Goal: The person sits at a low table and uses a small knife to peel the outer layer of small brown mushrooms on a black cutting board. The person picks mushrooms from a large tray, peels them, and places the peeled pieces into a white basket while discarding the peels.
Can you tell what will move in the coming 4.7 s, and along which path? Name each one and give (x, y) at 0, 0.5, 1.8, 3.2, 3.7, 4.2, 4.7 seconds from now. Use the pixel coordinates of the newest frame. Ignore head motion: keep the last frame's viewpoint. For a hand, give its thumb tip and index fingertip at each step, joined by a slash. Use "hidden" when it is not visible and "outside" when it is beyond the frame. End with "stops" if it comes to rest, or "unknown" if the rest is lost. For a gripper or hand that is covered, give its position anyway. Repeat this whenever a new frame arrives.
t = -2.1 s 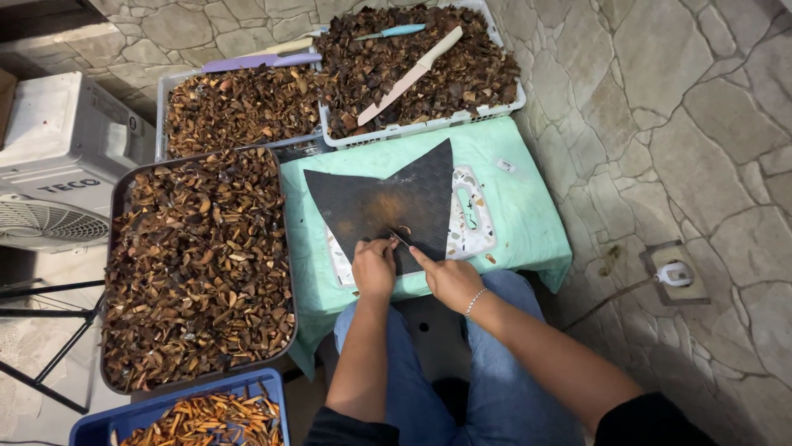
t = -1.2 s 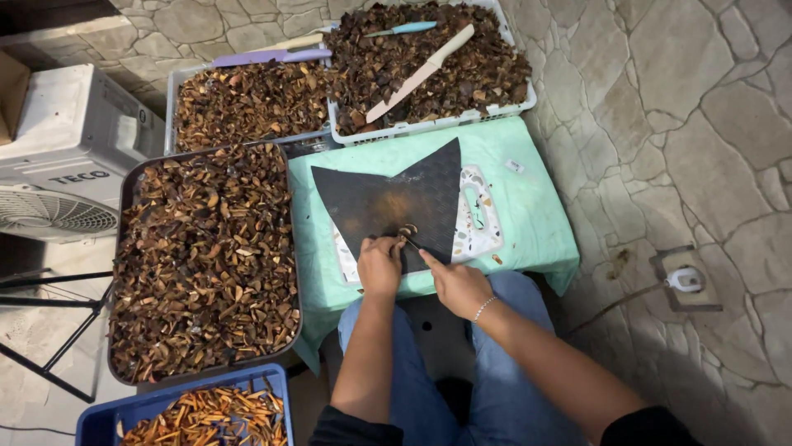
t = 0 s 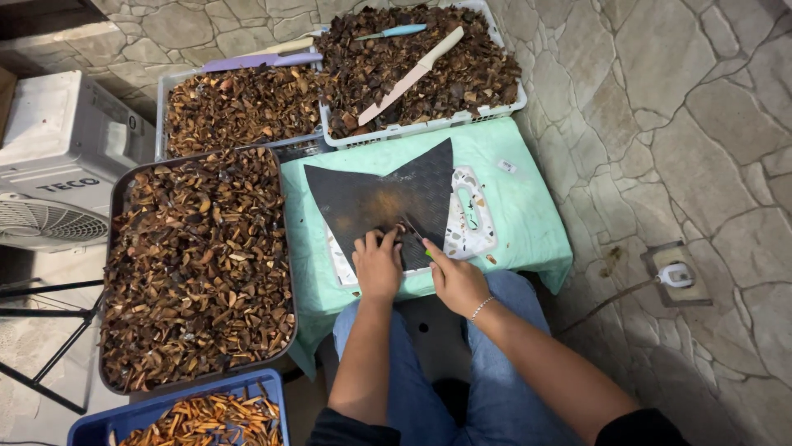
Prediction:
small green-handled knife: (420, 238) (415, 243) (410, 249) (408, 251) (407, 249) (404, 247) (410, 249)
small brown mushroom piece: (400, 230) hidden (388, 245) (388, 246) (389, 244) (388, 245) (383, 250)
left hand: (399, 247)/(395, 233) (381, 242)/(380, 232) (391, 243)/(390, 236) stops
right hand: (435, 267)/(423, 241) (432, 271)/(419, 247) (429, 280)/(413, 255) (429, 285)/(416, 257) (426, 284)/(412, 257) (426, 282)/(410, 253) (425, 276)/(414, 248)

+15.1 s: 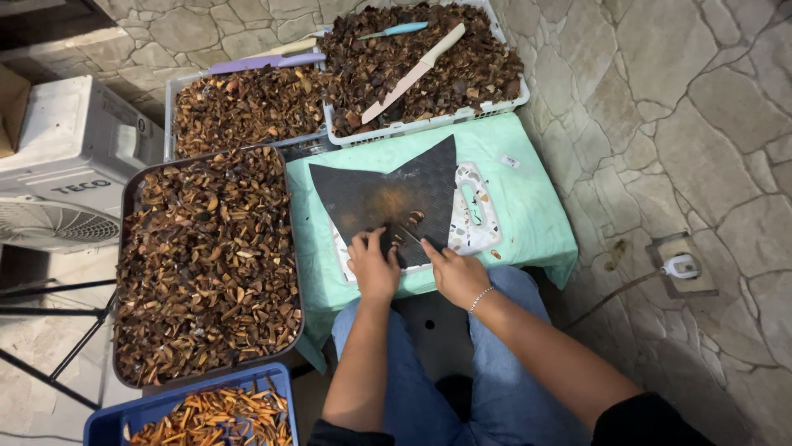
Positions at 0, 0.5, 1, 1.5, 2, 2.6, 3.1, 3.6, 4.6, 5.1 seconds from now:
small green-handled knife: (417, 239) (419, 234) (421, 234) (420, 234) (420, 235) (423, 235) (426, 233) (440, 240) (450, 231) (442, 233)
small brown mushroom piece: hidden hidden hidden hidden hidden hidden hidden hidden (407, 218) (392, 228)
left hand: (394, 251)/(384, 232) (394, 252)/(397, 243) (395, 250)/(393, 246) (400, 260)/(396, 247) (397, 259)/(394, 251) (387, 252)/(387, 250) outside/(237, 439) outside (417, 218)/(406, 211) (395, 227)/(395, 226)
right hand: (436, 264)/(421, 242) (436, 261)/(424, 238) (436, 261)/(424, 239) (437, 261)/(425, 239) (437, 262)/(425, 240) (441, 263)/(427, 240) (441, 261)/(431, 239) (448, 259)/(441, 234) (454, 250)/(459, 223) (450, 254)/(449, 229)

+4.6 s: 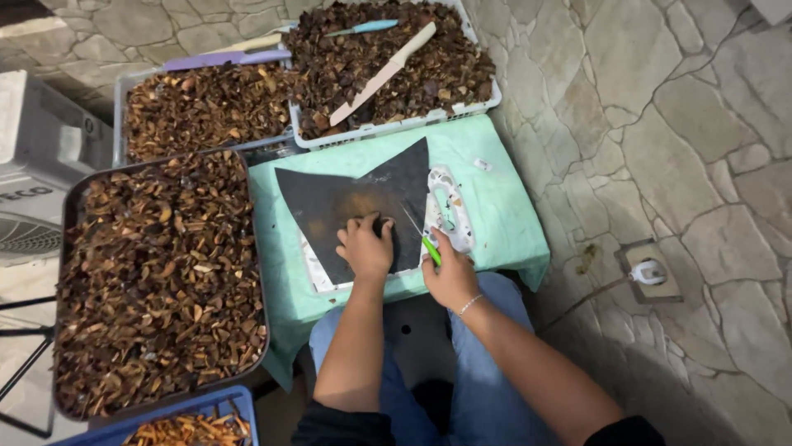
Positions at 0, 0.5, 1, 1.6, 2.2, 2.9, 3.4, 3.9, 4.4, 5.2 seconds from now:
small green-handled knife: (423, 238) (415, 241) (404, 240) (394, 251) (390, 250) (389, 247) stops
small brown mushroom piece: (380, 224) (364, 236) (363, 247) stops
left hand: (390, 224)/(379, 218) (367, 234)/(367, 233) (364, 256)/(362, 247) (371, 250)/(365, 240) stops
right hand: (428, 258)/(432, 229) (423, 262)/(422, 236) (418, 268)/(408, 246) (411, 274)/(399, 251) (409, 277)/(396, 257) (406, 273)/(393, 253) stops

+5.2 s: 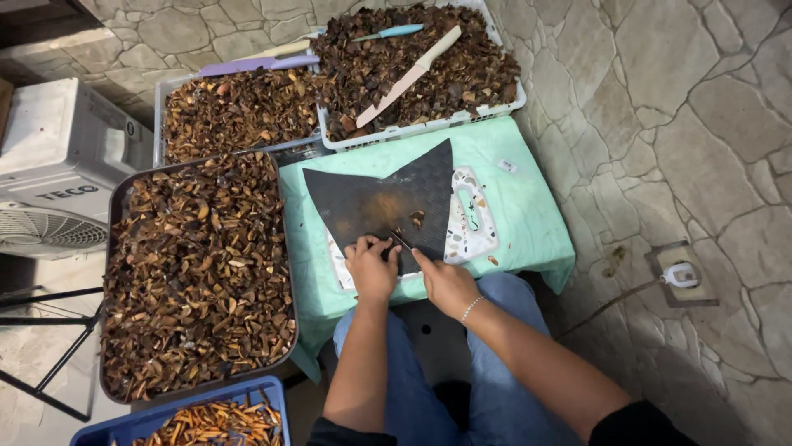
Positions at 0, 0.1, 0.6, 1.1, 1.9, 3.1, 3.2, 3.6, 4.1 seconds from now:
right hand: (426, 272)/(414, 253) (428, 273)/(414, 254) (427, 269)/(416, 248) (426, 272)/(415, 253) (430, 266)/(417, 250) (439, 262)/(424, 241) stops

